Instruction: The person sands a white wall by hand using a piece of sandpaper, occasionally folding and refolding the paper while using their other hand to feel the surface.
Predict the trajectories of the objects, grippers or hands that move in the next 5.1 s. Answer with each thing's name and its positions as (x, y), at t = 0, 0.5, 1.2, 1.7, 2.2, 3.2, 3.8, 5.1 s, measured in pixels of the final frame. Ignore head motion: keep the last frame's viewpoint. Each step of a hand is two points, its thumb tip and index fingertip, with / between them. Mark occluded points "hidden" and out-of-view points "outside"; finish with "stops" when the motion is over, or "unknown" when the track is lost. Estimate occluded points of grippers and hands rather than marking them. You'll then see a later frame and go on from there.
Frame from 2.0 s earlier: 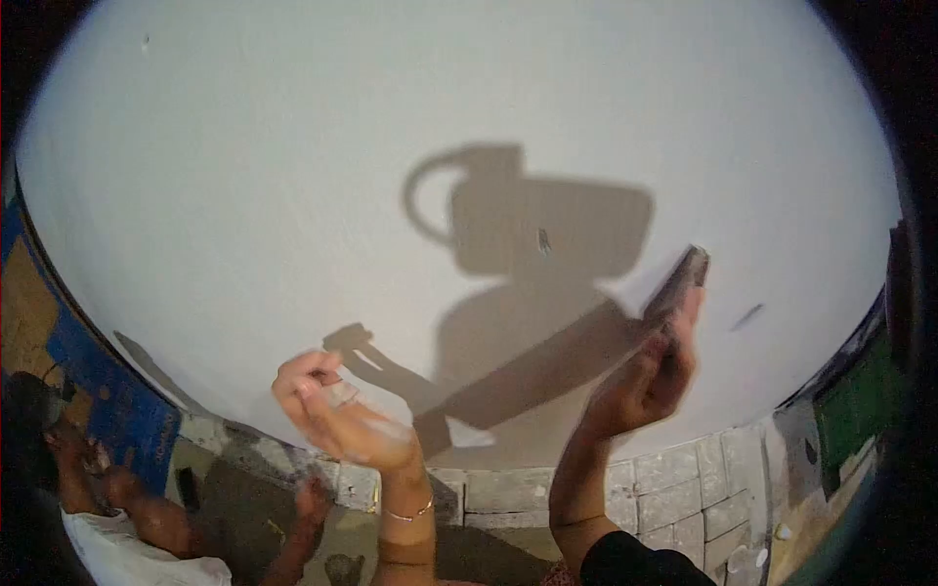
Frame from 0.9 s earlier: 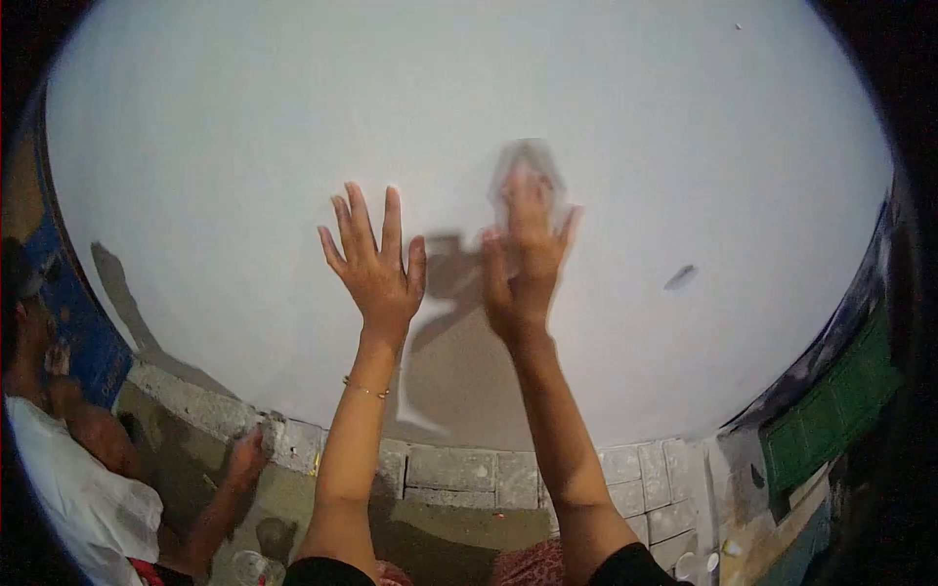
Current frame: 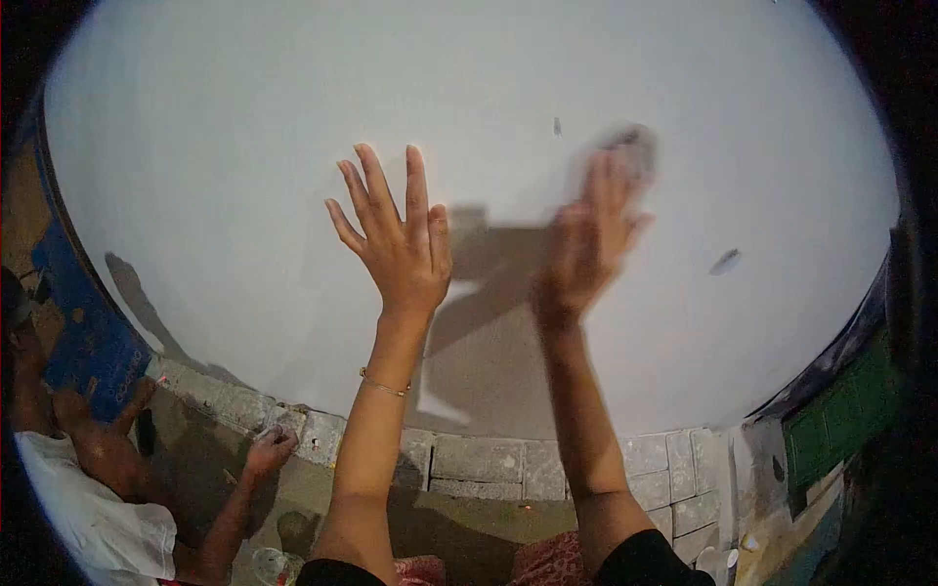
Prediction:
folded piece of sandpaper: (626, 158) (632, 155) (429, 194) (358, 177) (325, 169) (319, 160) (345, 51) (614, 158)
left hand: (439, 208)/(411, 149) (369, 215)/(342, 166) (410, 217)/(393, 157) (416, 189)/(356, 151) (389, 181)/(332, 149) (379, 181)/(313, 154) (403, 88)/(334, 65) (601, 186)/(618, 146)
right hand: (549, 214)/(576, 163) (562, 205)/(591, 157) (431, 262)/(425, 204) (631, 214)/(670, 182) (661, 221)/(687, 201) (701, 226)/(709, 205) (745, 241)/(741, 223) (755, 266)/(748, 235)

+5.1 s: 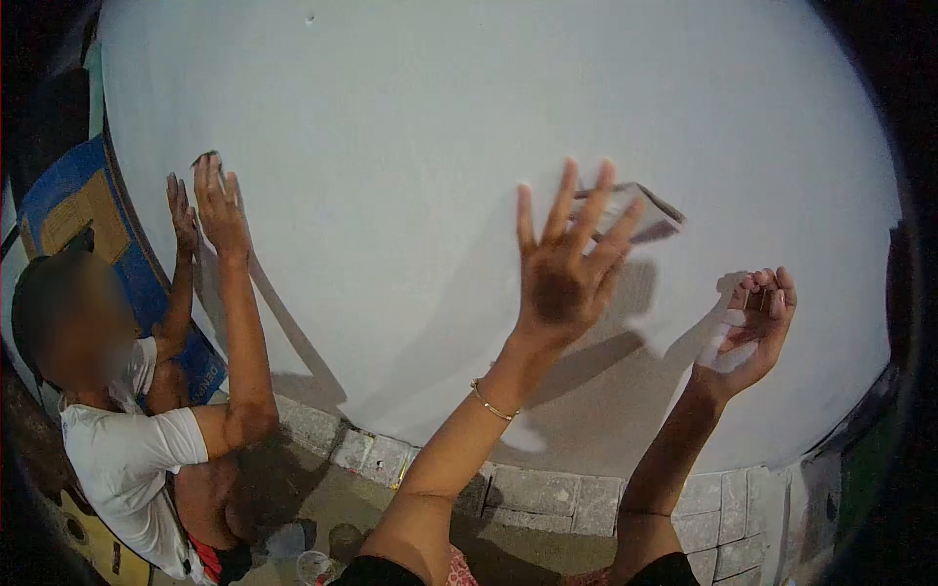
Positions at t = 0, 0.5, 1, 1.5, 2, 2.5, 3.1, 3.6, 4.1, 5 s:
folded piece of sandpaper: (630, 214) (665, 254) (670, 271) (643, 261) (665, 251) (628, 246) (625, 236) (639, 254) (630, 260) (646, 212)
left hand: (620, 240)/(633, 202) (650, 239)/(659, 220) (655, 249)/(650, 230) (643, 242)/(640, 222) (653, 241)/(647, 217) (611, 225)/(599, 208) (616, 238)/(587, 208) (635, 256)/(612, 187) (648, 320)/(657, 229) (642, 238)/(633, 250)
right hand: (779, 301)/(774, 268) (703, 287)/(706, 237) (687, 274)/(697, 239) (659, 268)/(666, 229) (680, 259)/(686, 234) (662, 268)/(668, 233) (655, 277)/(661, 235) (661, 280)/(661, 250) (656, 287)/(656, 257) (622, 270)/(647, 232)

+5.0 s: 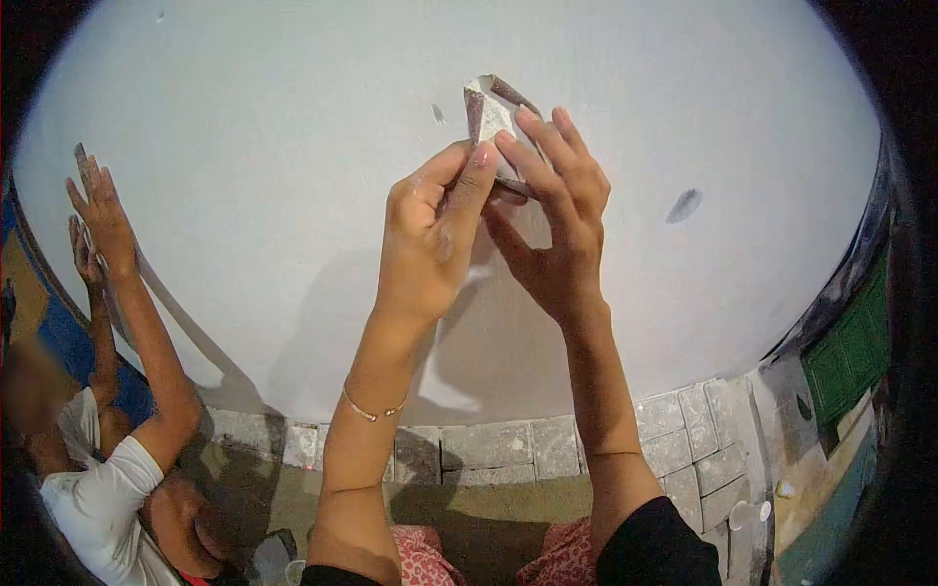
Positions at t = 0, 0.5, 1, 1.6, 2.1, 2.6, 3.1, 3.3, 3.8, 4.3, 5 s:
folded piece of sandpaper: (501, 129) (508, 135) (668, 116) (716, 138) (690, 132) (536, 134) (558, 76) (400, 136) (451, 75) (540, 81) (679, 130)
left hand: (494, 154)/(497, 173) (396, 143)/(391, 121) (434, 150)/(393, 97) (443, 158)/(407, 101) (457, 170)/(436, 111) (460, 165)/(437, 108) (380, 150)/(343, 102) (351, 153)/(317, 107) (294, 200)/(287, 129) (297, 199)/(296, 125) (493, 201)/(450, 120)
right hand: (491, 197)/(504, 148) (510, 188)/(525, 143) (590, 161)/(629, 118) (649, 177)/(689, 146) (618, 182)/(659, 143) (561, 205)/(593, 156) (509, 153)/(536, 95) (453, 172)/(444, 120) (435, 171)/(426, 116) (528, 167)/(540, 117) (600, 193)/(623, 149)

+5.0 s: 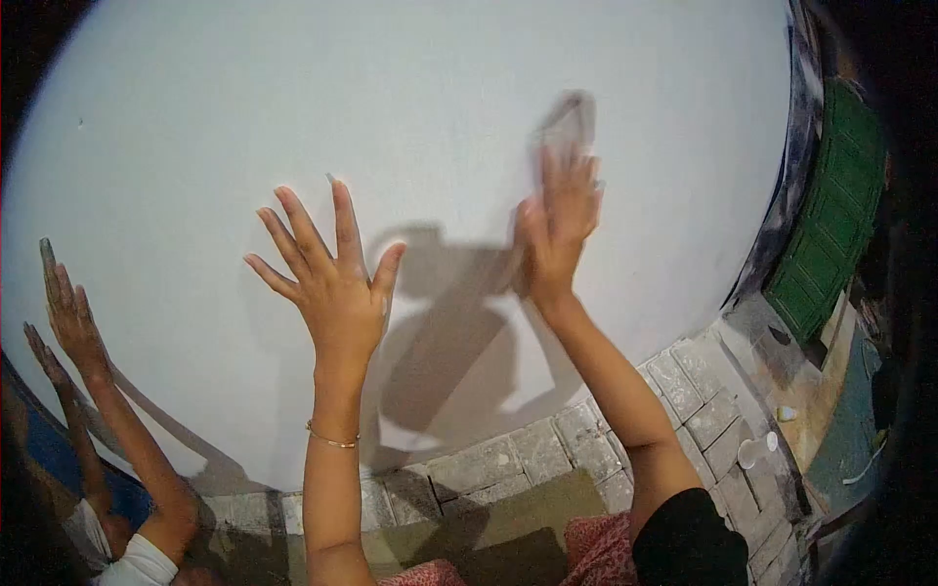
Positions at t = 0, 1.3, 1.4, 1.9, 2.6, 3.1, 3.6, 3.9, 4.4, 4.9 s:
folded piece of sandpaper: (566, 132) (660, 173) (649, 167) (654, 143) (507, 153) (252, 187) (284, 192) (331, 196) (333, 276) (403, 339)
left hand: (401, 251)/(342, 187) (456, 303)/(410, 208) (459, 301)/(411, 206) (466, 293)/(417, 201) (461, 271)/(396, 182) (345, 214)/(291, 164) (346, 221)/(321, 178) (375, 238)/(350, 194) (283, 229)/(298, 234) (397, 276)/(390, 286)
right hand: (501, 216)/(513, 167) (606, 221)/(633, 186) (608, 223)/(633, 184) (592, 189)/(624, 148) (476, 226)/(473, 184) (472, 230)/(447, 214) (505, 220)/(482, 215) (511, 224)/(485, 220) (498, 233)/(470, 223) (423, 306)/(418, 288)

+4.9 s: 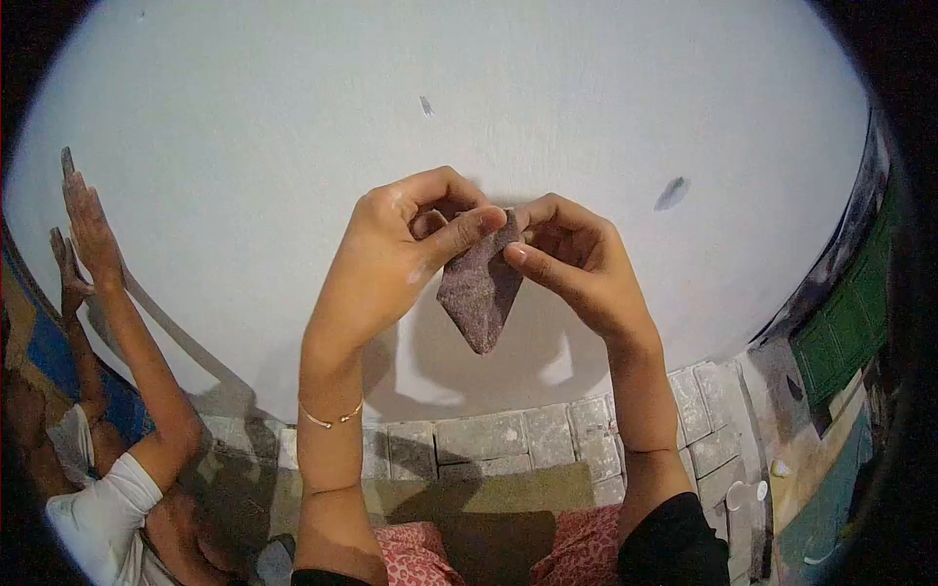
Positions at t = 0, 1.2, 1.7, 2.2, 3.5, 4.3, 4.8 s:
folded piece of sandpaper: (481, 281) (494, 240) (510, 238) (500, 220) (577, 132) (653, 127) (490, 171)
left hand: (494, 211)/(478, 222) (462, 216)/(456, 179) (480, 204)/(470, 173) (489, 224)/(477, 202) (418, 141)/(415, 128) (441, 154)/(435, 108) (561, 238)/(538, 149)
right hand: (511, 250)/(506, 231) (535, 221)/(541, 210) (553, 211)/(560, 199) (534, 224)/(538, 182) (549, 171)/(557, 134) (594, 186)/(620, 144) (541, 220)/(532, 183)

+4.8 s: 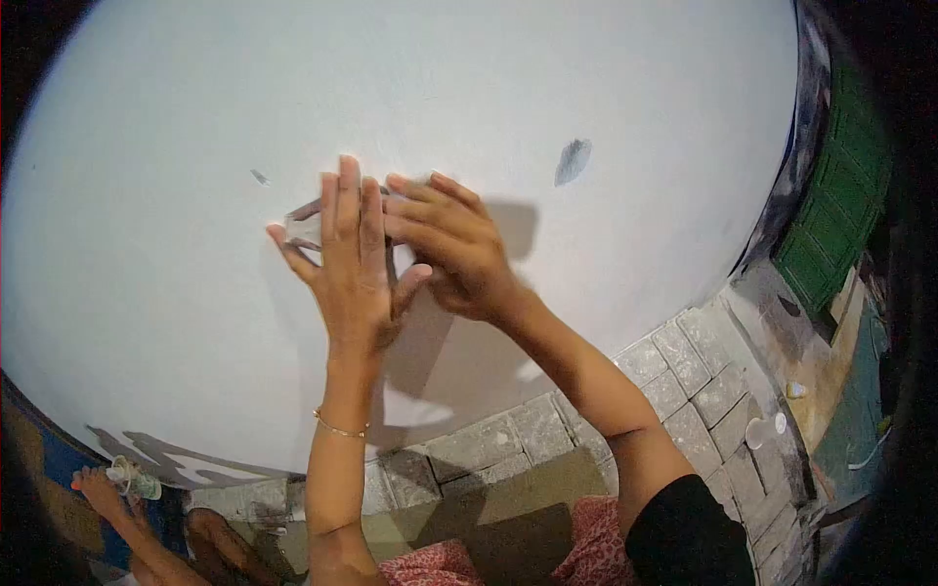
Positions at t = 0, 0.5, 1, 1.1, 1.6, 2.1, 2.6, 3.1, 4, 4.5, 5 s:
folded piece of sandpaper: (337, 220) (269, 242) (267, 252) (228, 245) (239, 247) (229, 242) (246, 278) (343, 294) (373, 293) (386, 308) (343, 209)
left hand: (437, 263)/(381, 177) (335, 215)/(255, 179) (341, 230)/(290, 182) (293, 216)/(229, 182) (293, 219)/(244, 181) (266, 231)/(198, 216) (232, 248)/(221, 244) (344, 251)/(316, 222) (354, 258)/(344, 247) (359, 265)/(358, 252) (315, 221)/(314, 203)
right hand: (413, 249)/(385, 215) (505, 188)/(486, 173) (509, 189)/(510, 137) (478, 185)/(472, 131) (428, 211)/(418, 153) (427, 217)/(415, 161) (423, 240)/(408, 196) (365, 285)/(360, 230) (386, 252)/(381, 229) (384, 255)/(381, 247) (359, 285)/(335, 231)

